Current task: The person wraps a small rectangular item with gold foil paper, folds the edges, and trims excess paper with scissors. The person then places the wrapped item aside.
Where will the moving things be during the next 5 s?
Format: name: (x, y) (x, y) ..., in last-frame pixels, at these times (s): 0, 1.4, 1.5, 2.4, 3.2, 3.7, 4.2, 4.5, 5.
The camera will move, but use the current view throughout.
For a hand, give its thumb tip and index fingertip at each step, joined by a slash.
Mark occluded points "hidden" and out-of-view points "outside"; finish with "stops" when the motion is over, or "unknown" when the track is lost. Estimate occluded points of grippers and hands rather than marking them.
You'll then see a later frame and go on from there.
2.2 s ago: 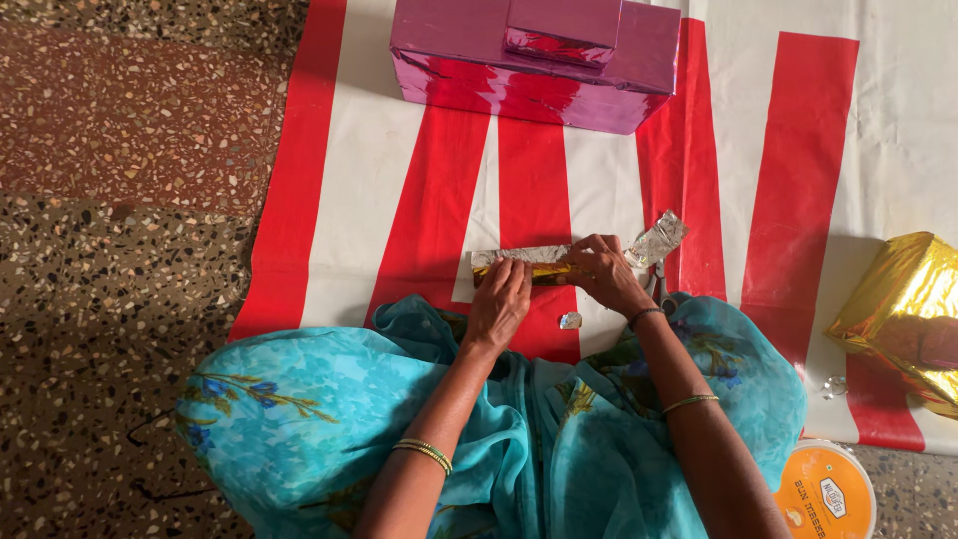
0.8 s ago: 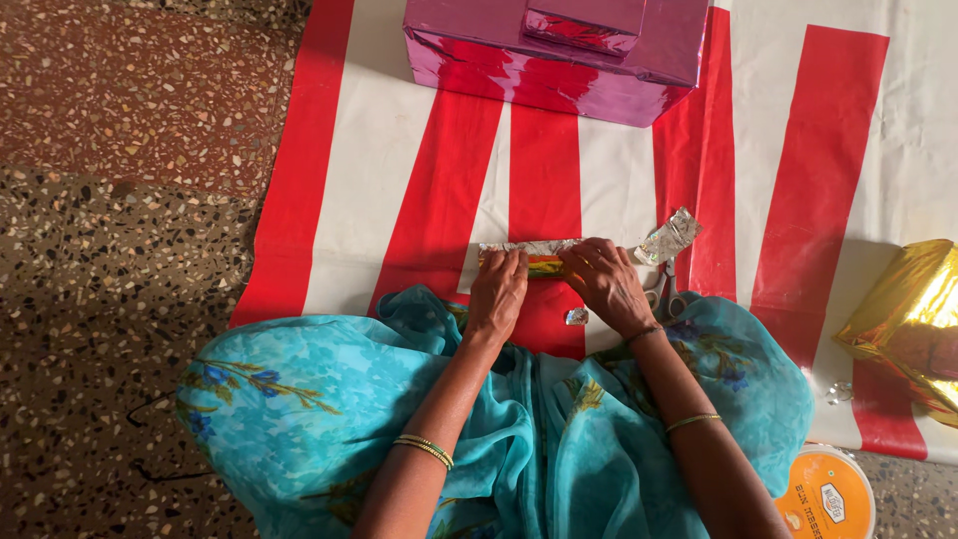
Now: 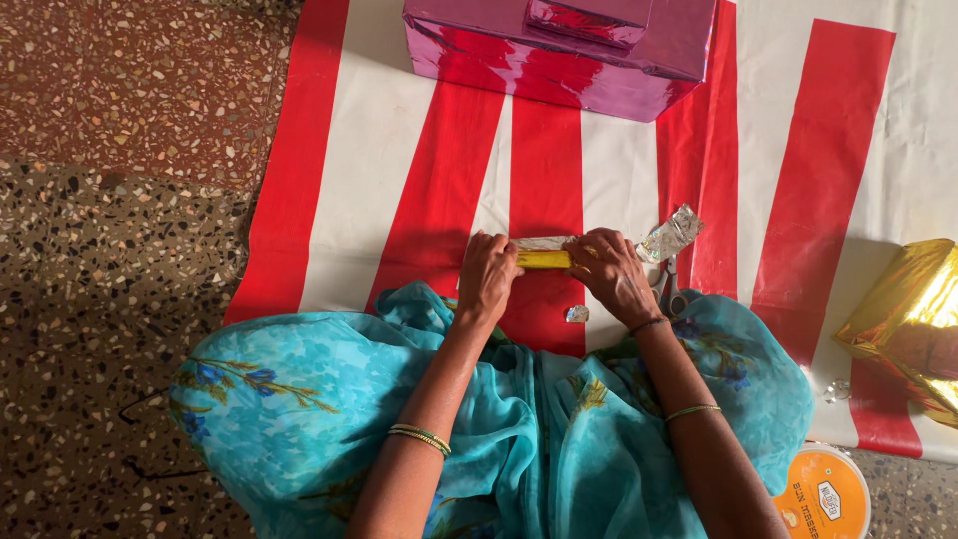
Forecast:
left hand: (523, 267)/(513, 250) (519, 265)/(526, 246) (516, 259)/(522, 244) (506, 258)/(509, 245) stops

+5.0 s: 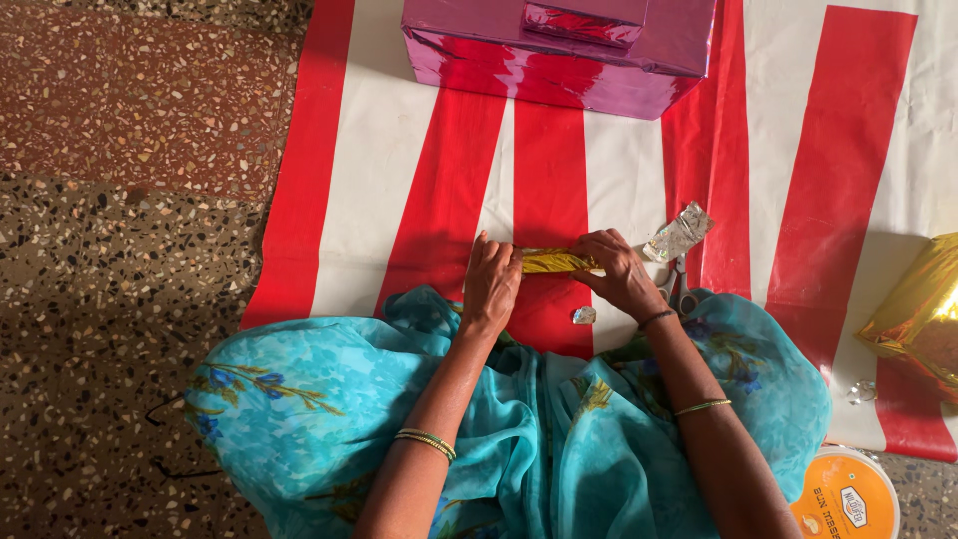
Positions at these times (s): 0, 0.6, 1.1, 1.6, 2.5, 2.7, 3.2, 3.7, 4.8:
left hand: (514, 264)/(515, 252) (524, 272)/(518, 247) (520, 275)/(519, 241) (509, 231)/(508, 221) (515, 236)/(517, 229) (516, 236)/(527, 228) (525, 264)/(530, 245) (528, 260)/(536, 241) (554, 257)/(565, 240)

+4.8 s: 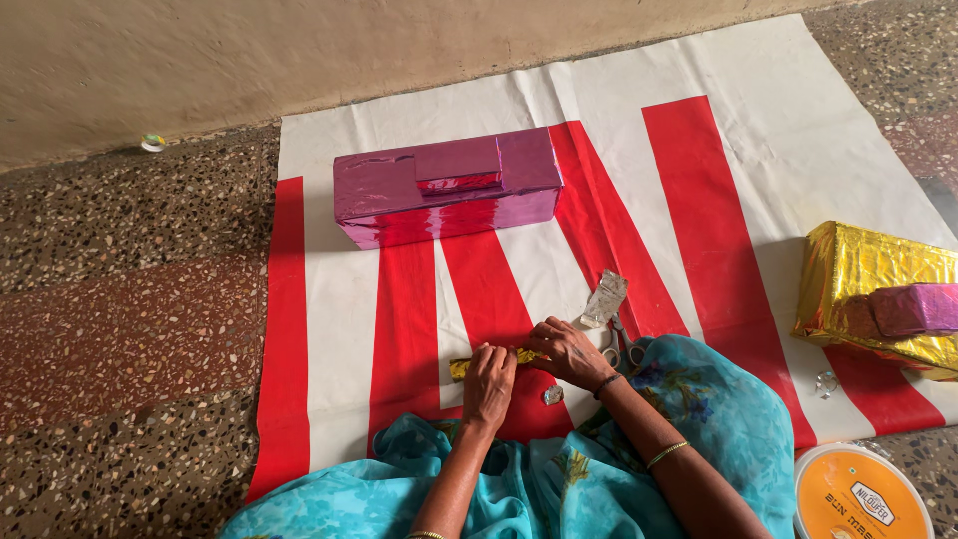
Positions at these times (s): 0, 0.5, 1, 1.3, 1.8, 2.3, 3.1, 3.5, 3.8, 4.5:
left hand: (507, 365)/(510, 348) (515, 369)/(517, 361) (519, 369)/(527, 346) (523, 368)/(530, 344) (525, 370)/(533, 345) (526, 371)/(534, 348) (522, 373)/(530, 349) (525, 373)/(531, 348) (524, 375)/(532, 351) (523, 382)/(529, 357)
right hand: (529, 364)/(526, 346) (541, 371)/(532, 335) (904, 507)/(909, 480) outside/(921, 533) (863, 493)/(874, 497) outside outside outside outside (874, 482)/(876, 473)

